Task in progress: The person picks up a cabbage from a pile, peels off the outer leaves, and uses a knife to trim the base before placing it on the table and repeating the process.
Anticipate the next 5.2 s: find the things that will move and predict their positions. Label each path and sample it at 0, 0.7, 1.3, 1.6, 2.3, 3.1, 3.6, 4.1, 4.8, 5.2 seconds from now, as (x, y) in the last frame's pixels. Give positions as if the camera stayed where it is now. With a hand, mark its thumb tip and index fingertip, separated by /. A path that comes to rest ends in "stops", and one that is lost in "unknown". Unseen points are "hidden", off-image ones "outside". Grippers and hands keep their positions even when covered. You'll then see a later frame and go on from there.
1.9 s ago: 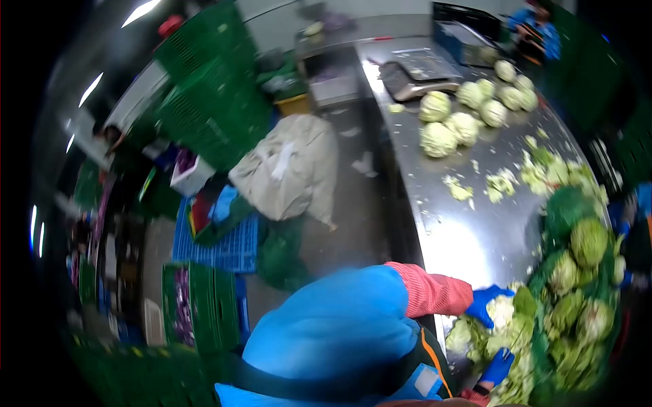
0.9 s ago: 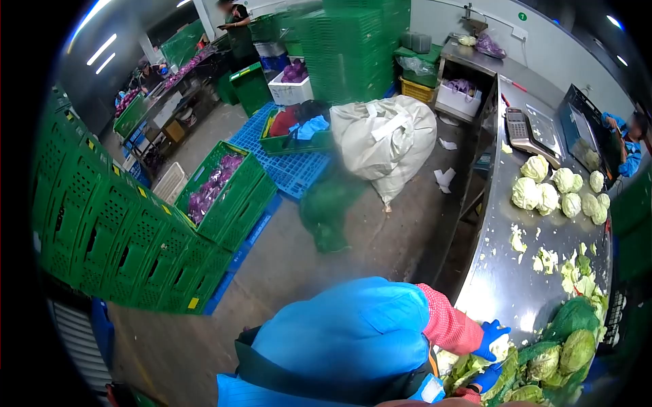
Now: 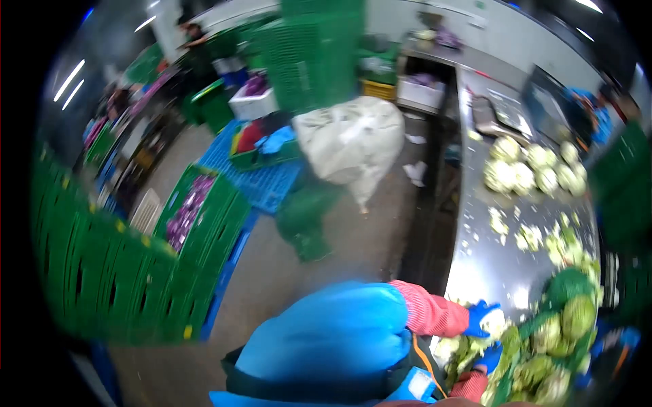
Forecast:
pale green cabbage: (491, 323) (489, 321) (504, 347) (503, 343) (502, 348) (504, 344) (502, 341) (501, 344) (515, 352) (514, 342)
curved trimming knife: hidden (478, 376) (491, 357) hidden hidden (489, 356) (489, 363) (488, 368) (515, 366) (498, 395)
left hand: (483, 335)/(498, 303) (485, 320)/(492, 297) (479, 343)/(509, 332) (490, 349)/(509, 321) (482, 356)/(511, 332) (477, 347)/(509, 329) (481, 339)/(509, 325) (492, 344)/(510, 327) (504, 344)/(520, 337) (521, 317)/(510, 336)
right hand: (499, 346)/(495, 339) (465, 382)/(472, 382) (485, 356)/(488, 358) (489, 358)/(492, 356) (482, 367)/(481, 368) (486, 351)/(493, 354) (486, 350)/(493, 358) (479, 359)/(475, 363) (510, 361)/(516, 366) (483, 389)/(489, 384)

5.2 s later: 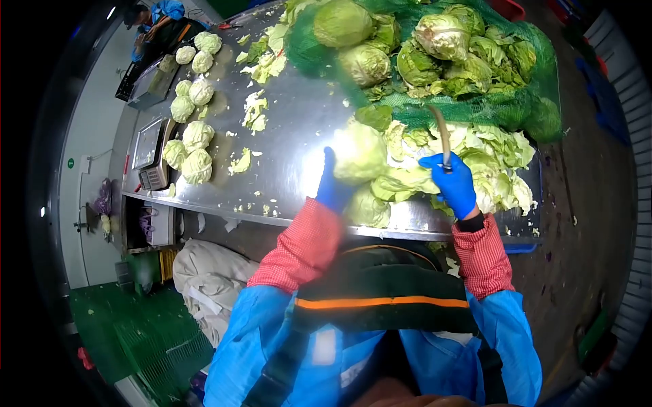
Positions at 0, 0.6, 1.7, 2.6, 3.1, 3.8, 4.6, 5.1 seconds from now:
pale green cabbage: (358, 153) (371, 160) (253, 163) (234, 128) stops
large green cabbage: (441, 37) (441, 37) (441, 37) (441, 37) (441, 37) (417, 87) (378, 145) (379, 144)
curved trimming knife: (444, 141) (400, 140) (325, 217) (454, 131) (517, 89) hidden hidden hidden
pile of loose cabbage leaves: (489, 166) (489, 166) (489, 166) (530, 169) (439, 199) stops
left hand: (324, 146)/(358, 141) (334, 143)/(369, 146) (232, 171)/(256, 158) (504, 194)/(493, 154) (438, 54)/(438, 59) (395, 78)/(413, 84) (400, 161)/(359, 123) (407, 153)/(370, 121)
right hand: (433, 170)/(428, 160) (392, 166)/(399, 139) (333, 210)/(342, 197) (469, 203)/(467, 194) (513, 98)/(512, 82) (442, 100)/(447, 84) (408, 165)/(410, 163) (406, 160)/(407, 153)

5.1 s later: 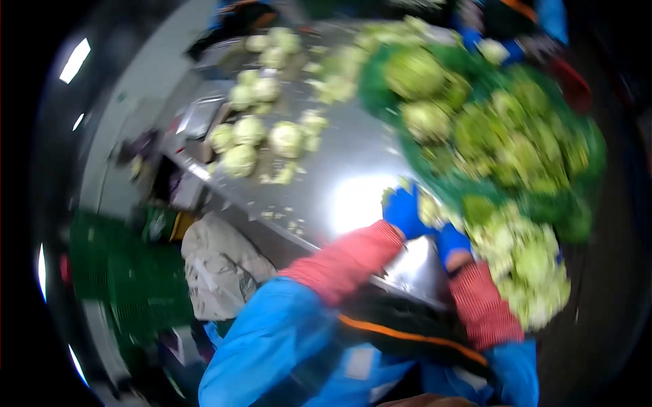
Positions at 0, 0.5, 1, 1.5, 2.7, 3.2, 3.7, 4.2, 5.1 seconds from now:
large green cabbage: (413, 207) (388, 218) (380, 227) (378, 228) (373, 233) (373, 230) (388, 216) (386, 213) (376, 225)
curved trimming knife: hidden hidden hidden (434, 206) (409, 211) (401, 217) (410, 208) hidden hidden
left hand: (435, 224)/(412, 183) (399, 251)/(368, 199) (385, 229)/(372, 201) (381, 223)/(374, 198) (373, 229)/(371, 201) (370, 223)/(369, 198) (376, 213)/(371, 200) (390, 231)/(380, 187) (371, 244)/(367, 197)
right hand: (433, 228)/(436, 220) (423, 220)/(422, 230) (410, 226)/(419, 208) (427, 223)/(428, 218) (412, 228)/(408, 236) (400, 235)/(401, 235) (395, 227)/(413, 210) (405, 228)/(416, 215) (434, 216)/(445, 215)

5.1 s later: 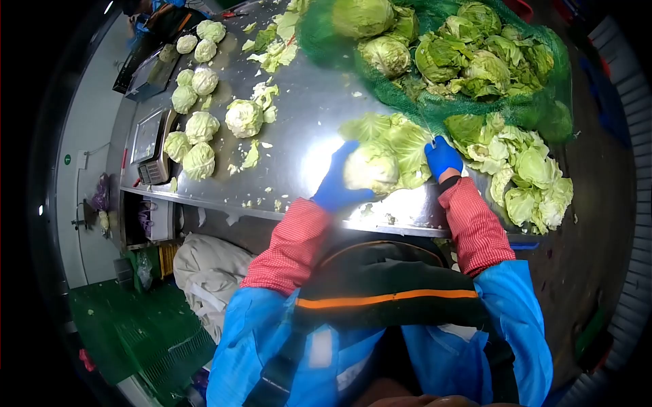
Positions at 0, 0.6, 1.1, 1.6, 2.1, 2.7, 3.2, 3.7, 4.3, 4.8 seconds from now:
large green cabbage: (371, 169) (394, 161) (402, 162) (370, 158) (403, 158) (406, 154) (369, 173) (383, 183) (377, 176) (398, 149)
curved trimming knife: hidden hidden (446, 151) hidden hidden hidden (419, 151) hidden hidden (424, 146)
left hand: (375, 189)/(353, 142) (399, 187)/(395, 132) (411, 185)/(390, 132) (378, 174)/(347, 146) (410, 178)/(400, 129) (415, 178)/(395, 128) (378, 172)/(353, 146) (390, 201)/(382, 156) (379, 167)/(374, 147) (393, 170)/(374, 150)
right hand: (424, 145)/(433, 142) (420, 159)/(424, 142) (441, 162)/(445, 163) (423, 156)/(439, 143) (430, 153)/(431, 145) (430, 159)/(442, 152) (426, 163)/(431, 157) (404, 153)/(407, 145) (419, 157)/(423, 152) (411, 172)/(432, 142)

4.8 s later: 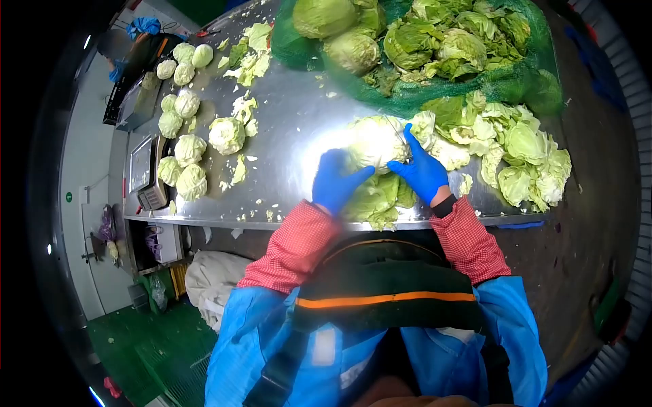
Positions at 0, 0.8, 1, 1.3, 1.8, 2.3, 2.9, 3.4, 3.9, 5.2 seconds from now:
large green cabbage: (373, 146) (404, 133) (399, 137) (397, 139) (365, 141) (369, 141) (365, 146) (366, 164) stops
curved trimming knife: (399, 138) hidden hidden hidden (466, 115) (416, 152) (392, 145) (453, 122) (390, 137) (419, 136)
left hand: (369, 167)/(349, 150) (415, 155)/(384, 110) (408, 159)/(382, 114) (403, 161)/(379, 116) (336, 131)/(357, 125) (325, 133)/(368, 122) (337, 145)/(363, 130) (399, 184)/(375, 137) (368, 192)/(338, 137) (371, 180)/(340, 141)
right hand: (388, 167)/(409, 132) (431, 140)/(434, 140) (415, 128)/(425, 119) (420, 127)/(426, 123) (457, 130)/(463, 128) (408, 159)/(419, 142) (390, 171)/(408, 140) (434, 133)/(453, 120) (397, 145)/(385, 160) (418, 144)/(424, 137)

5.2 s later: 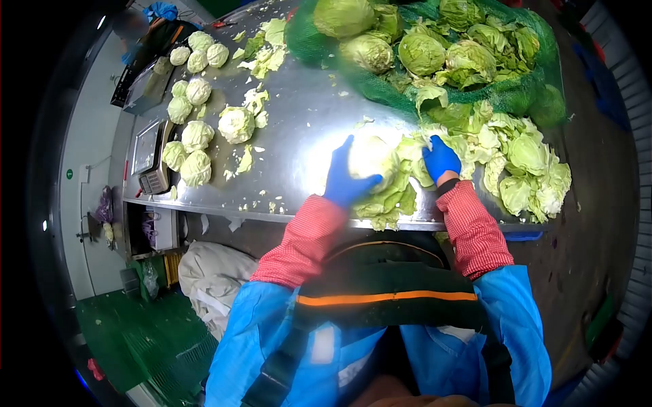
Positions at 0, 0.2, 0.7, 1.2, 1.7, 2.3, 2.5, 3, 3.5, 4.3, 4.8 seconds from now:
large green cabbage: (372, 160) (362, 158) (369, 153) (382, 159) (388, 161) (386, 164) (391, 162) (387, 164) (362, 150) (361, 137) (371, 143)
curved trimming knife: (426, 139) (436, 133) (474, 111) (418, 135) (428, 127) (399, 164) (405, 158) (411, 145) (413, 150) (417, 162) (429, 138)
left hand: (378, 177)/(351, 138) (347, 159)/(344, 136) (331, 143)/(362, 137) (343, 142)/(379, 142) (375, 185)/(357, 134) (408, 183)/(370, 140) (414, 180)/(375, 138) (400, 188)/(375, 140) (340, 144)/(347, 134) (325, 135)/(361, 126) (332, 140)/(370, 129)
right hand: (425, 147)/(431, 142) (425, 145)/(437, 127) (446, 142)/(454, 133) (408, 166)/(417, 139) (419, 155)/(412, 137) (417, 184)/(419, 184) (421, 177)/(424, 177) (405, 151)/(419, 145) (441, 138)/(450, 133) (412, 181)/(424, 146) (421, 131)/(426, 125)

